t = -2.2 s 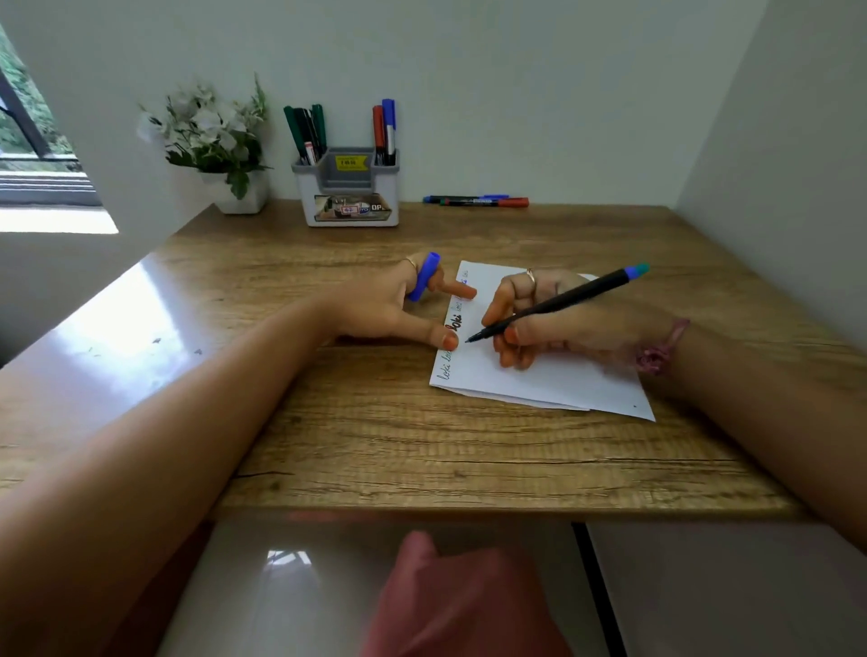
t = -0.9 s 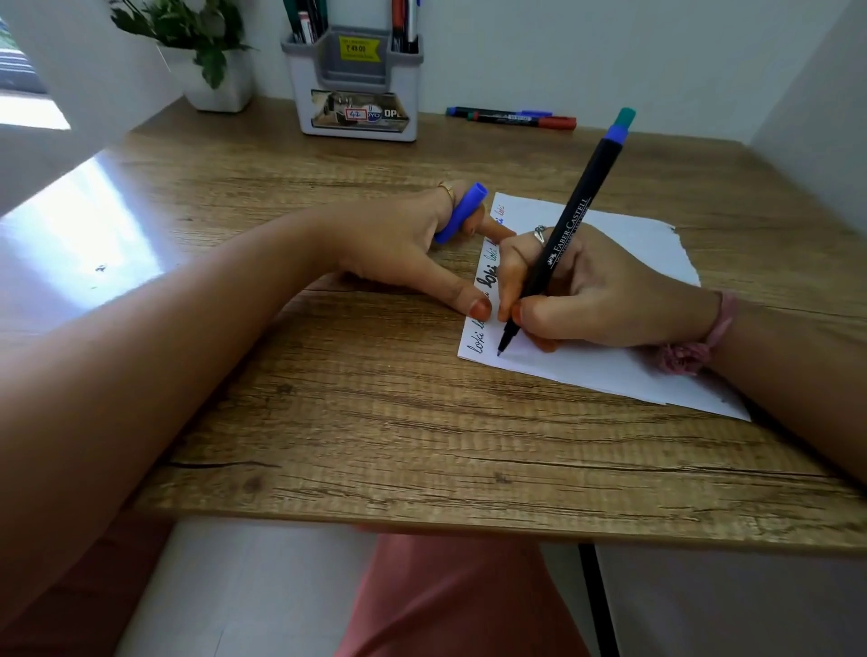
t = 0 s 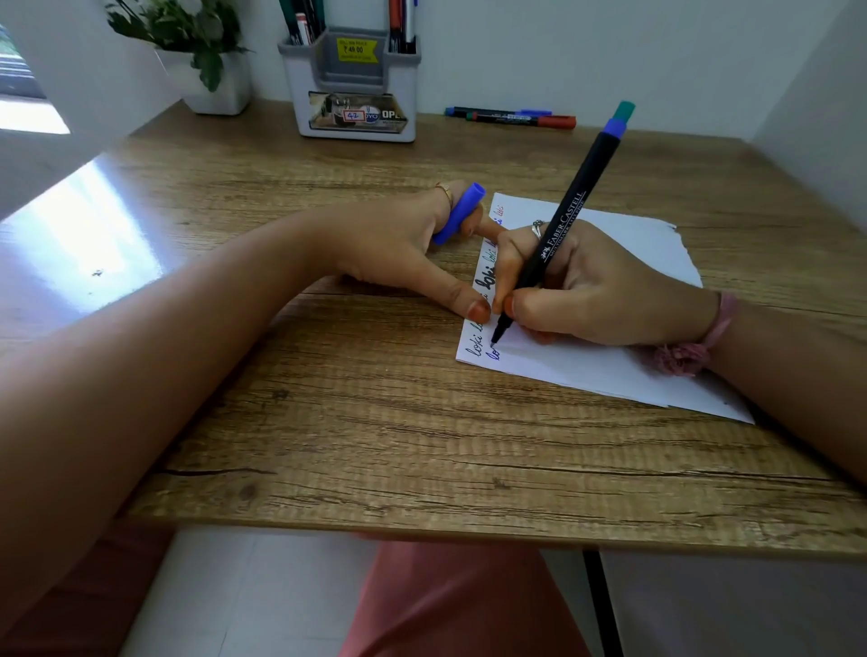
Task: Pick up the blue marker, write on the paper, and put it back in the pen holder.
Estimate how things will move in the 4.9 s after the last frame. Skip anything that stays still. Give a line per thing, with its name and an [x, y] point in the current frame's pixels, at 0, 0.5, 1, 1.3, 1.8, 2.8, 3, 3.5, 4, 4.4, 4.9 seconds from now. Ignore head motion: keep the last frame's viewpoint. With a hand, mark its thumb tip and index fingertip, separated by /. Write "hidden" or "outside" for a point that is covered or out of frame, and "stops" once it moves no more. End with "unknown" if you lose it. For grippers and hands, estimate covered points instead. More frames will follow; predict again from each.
black marker with blue trim: [564, 221] [567, 218] [566, 215] [562, 215] [672, 132] [523, 201] [531, 200] [543, 177] [447, 64] outside outside
blue marker cap: [459, 213] [459, 212] [458, 213] [459, 213] [462, 188] [459, 202] [450, 196] [458, 173] outside outside outside
left hand: [491, 308]/[495, 230] [491, 305]/[495, 227] [492, 308]/[487, 230] [498, 317]/[485, 233] [519, 250]/[513, 217] [503, 214]/[475, 221] [494, 212]/[453, 224] [516, 206]/[492, 178] outside outside outside
right hand: [500, 307]/[503, 306] [504, 308]/[501, 309] [499, 306]/[502, 305] [500, 299]/[500, 302] [578, 155]/[560, 146] [526, 186]/[492, 167] [542, 173]/[497, 178] [550, 149]/[532, 159] [485, 219]/[490, 182] [486, 233]/[485, 195] [485, 236]/[481, 197]

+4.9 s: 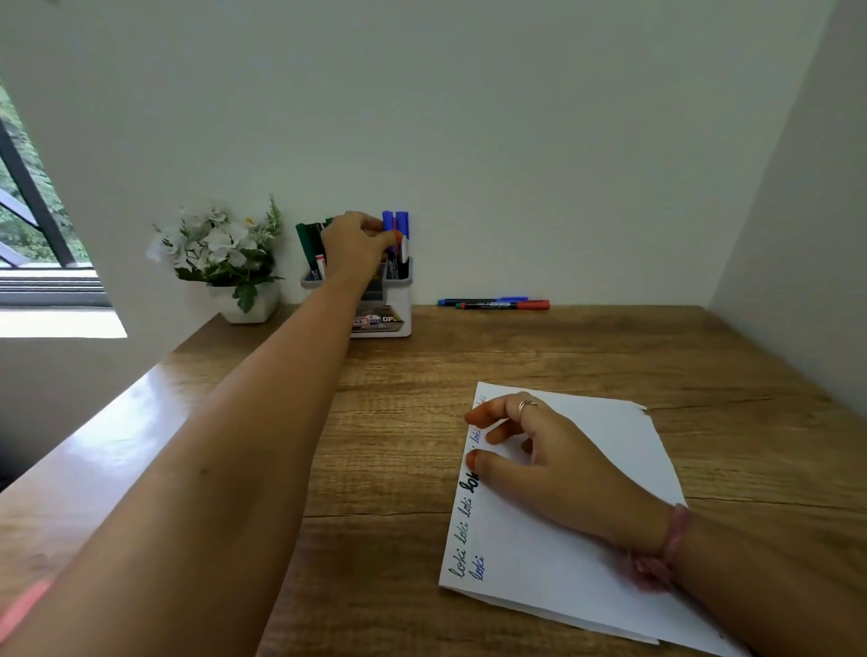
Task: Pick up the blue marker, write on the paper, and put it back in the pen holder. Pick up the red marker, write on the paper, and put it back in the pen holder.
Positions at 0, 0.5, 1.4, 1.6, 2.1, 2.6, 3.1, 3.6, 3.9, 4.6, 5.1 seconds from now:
black marker with red trim: [503, 306] [503, 306] [510, 312] [506, 307] [523, 352] [551, 383] [561, 382] [618, 388] [627, 434] [551, 438] [548, 439]
red marker cap: [534, 305] [534, 305] [535, 310] [542, 306] [522, 329] [500, 356] [475, 386] hidden hidden hidden hidden
left hand: [398, 232]/[382, 224] [457, 235]/[459, 228] [489, 315]/[482, 309] [482, 307]/[485, 295] [526, 380]/[525, 314] [521, 384]/[503, 396] [530, 399]/[504, 366] [509, 502]/[507, 414] [493, 499]/[502, 410] [484, 520]/[504, 421] [479, 518]/[503, 419]
right hand: [468, 446]/[462, 409] [465, 449]/[458, 413] [484, 423]/[476, 399] [509, 390]/[504, 363] [515, 381]/[518, 387] [526, 364]/[490, 382] [550, 369]/[493, 375] [549, 389]/[519, 403] [561, 482]/[528, 499] [506, 519]/[502, 515] [510, 518]/[500, 523]

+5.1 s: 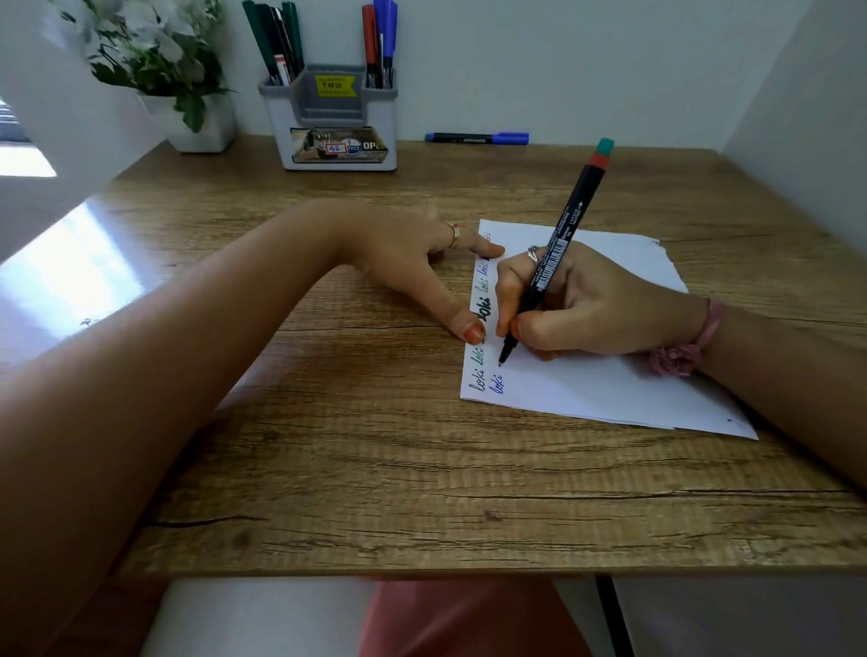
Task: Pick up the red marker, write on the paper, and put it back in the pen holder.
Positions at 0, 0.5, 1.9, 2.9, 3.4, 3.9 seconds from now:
black marker with red trim: [557, 248] [558, 243] [556, 240] [557, 234] [626, 184] [624, 177]
left hand: [480, 326]/[503, 246] [478, 326]/[504, 248] [477, 326]/[506, 248] [477, 326]/[504, 247] [502, 272]/[495, 212] [504, 251]/[507, 222]
right hand: [511, 326]/[502, 327] [504, 329]/[501, 325] [500, 316]/[495, 318] [500, 314]/[495, 316] [570, 180]/[521, 178] [562, 168]/[564, 175]

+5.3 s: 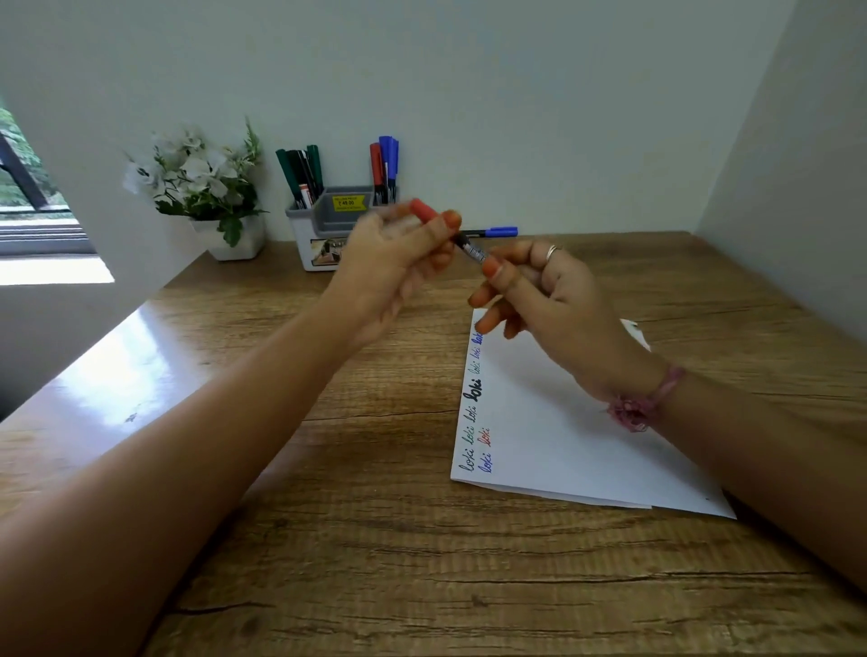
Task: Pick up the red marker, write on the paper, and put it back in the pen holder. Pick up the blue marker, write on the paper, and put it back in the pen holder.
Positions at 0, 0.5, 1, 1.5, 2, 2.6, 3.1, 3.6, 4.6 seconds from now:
black marker with red trim: [467, 247] [354, 135] [375, 171] [376, 178] stops
red marker cap: [424, 211] [320, 82] [373, 152] [375, 167] stops
black marker with blue trim: [475, 233] [475, 233] [475, 233] [475, 233] [480, 245] [487, 259] [549, 285] [539, 288] [526, 321]
blue marker cap: [501, 232] [501, 232] [501, 232] [501, 232] [506, 244] [527, 267] [498, 300] [451, 297] [449, 310]
left hand: [451, 225]/[433, 203] [340, 88]/[321, 90] [387, 166]/[363, 153] [455, 236]/[465, 217] [460, 236]/[453, 225] [479, 256]/[479, 242] [517, 314]/[507, 320] [494, 301]/[449, 321] [472, 398]/[473, 310]
right hand: [489, 265]/[482, 259] [456, 359]/[447, 328] [452, 360]/[442, 329] [460, 353]/[446, 330] [460, 349]/[447, 327] [506, 280]/[539, 281] [515, 256]/[493, 291] [536, 271]/[489, 285] [482, 385]/[477, 386]

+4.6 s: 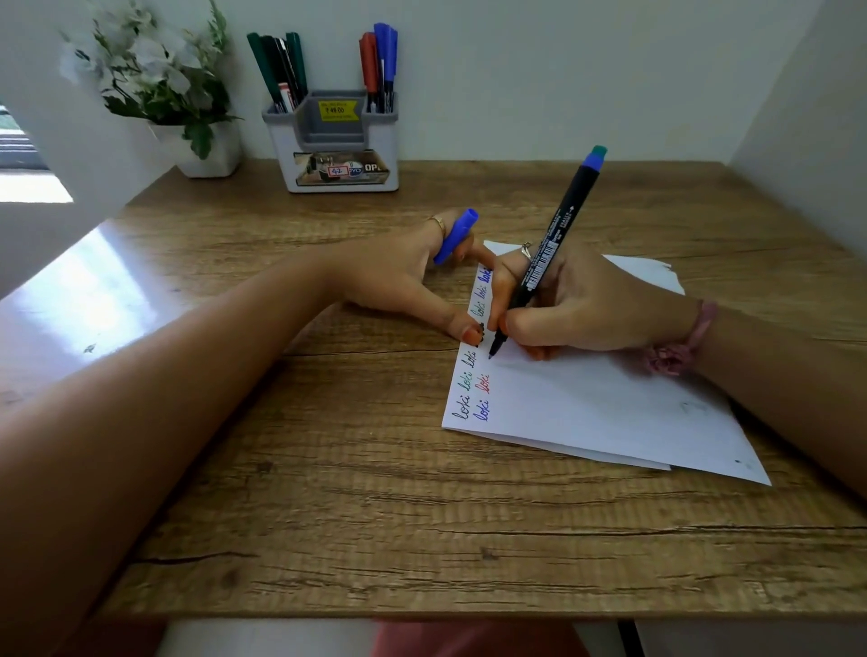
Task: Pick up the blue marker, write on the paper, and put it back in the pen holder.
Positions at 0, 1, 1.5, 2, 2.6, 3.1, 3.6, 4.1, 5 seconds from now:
black marker with blue trim: [550, 247] [541, 256] [540, 251] [543, 249] [541, 248] [627, 183] [626, 184] [541, 205] [523, 187]
blue marker cap: [455, 236] [458, 238] [458, 237] [458, 238] [459, 240] [459, 227] [461, 219] [479, 203] [449, 163]
left hand: [481, 335]/[482, 238] [470, 325]/[484, 244] [477, 334]/[485, 247] [480, 334]/[490, 243] [480, 332]/[490, 248] [493, 309]/[494, 251] [504, 259]/[474, 259] [497, 211]/[509, 173] [481, 180]/[473, 180]
right hand: [495, 319]/[487, 321] [491, 330]/[490, 329] [490, 319]/[490, 322] [493, 319]/[492, 323] [490, 315]/[489, 321] [555, 205]/[532, 209] [561, 190]/[565, 198] [549, 200]/[506, 190] [532, 203]/[539, 200]

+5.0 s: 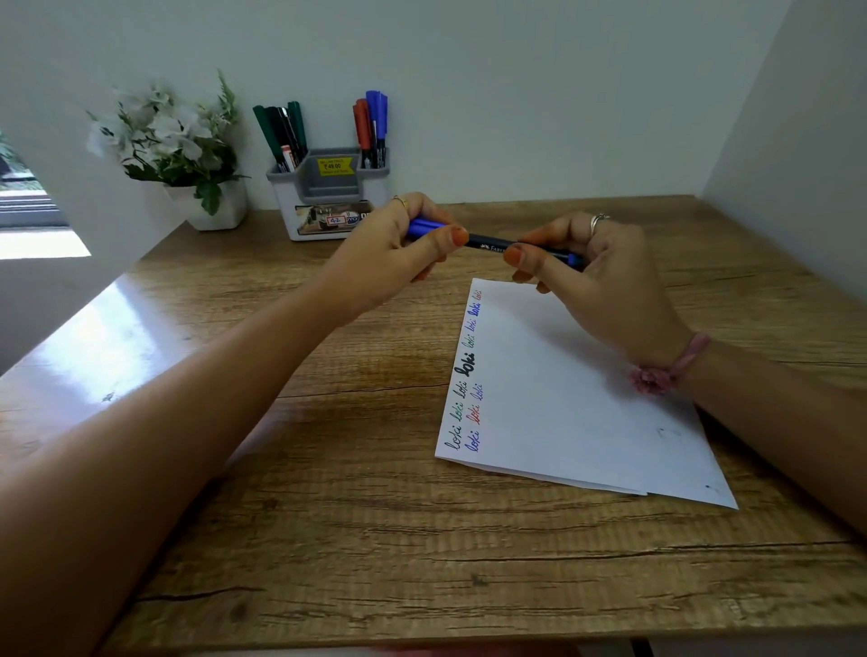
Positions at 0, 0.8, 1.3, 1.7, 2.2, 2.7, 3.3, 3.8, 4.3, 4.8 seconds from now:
black marker with blue trim: [493, 244] [465, 229] [348, 81] [359, 109] [370, 136] [375, 131] stops
blue marker cap: [427, 228] [423, 192] [306, 31] [347, 61] [367, 109] [374, 110] stops
white paper with handwriting: [566, 386] [566, 386] [566, 386] [566, 386] [566, 386] [566, 386] [566, 386] [543, 397] [511, 385] [516, 367]
left hand: [463, 231]/[455, 232] [449, 205]/[428, 182] [333, 46]/[312, 49] [361, 71]/[340, 70] [381, 120]/[359, 115] [379, 135]/[357, 120] [443, 226]/[442, 210] [441, 363]/[451, 312] [399, 313]/[421, 278] [395, 302]/[396, 260]
right hand: [509, 249]/[517, 245] [483, 254]/[493, 254] [464, 319]/[459, 305] [465, 319]/[456, 309] [463, 319]/[455, 308] [461, 317]/[454, 307] [478, 314]/[459, 308] [507, 314]/[504, 303] [489, 335]/[501, 290] [507, 317]/[515, 280]

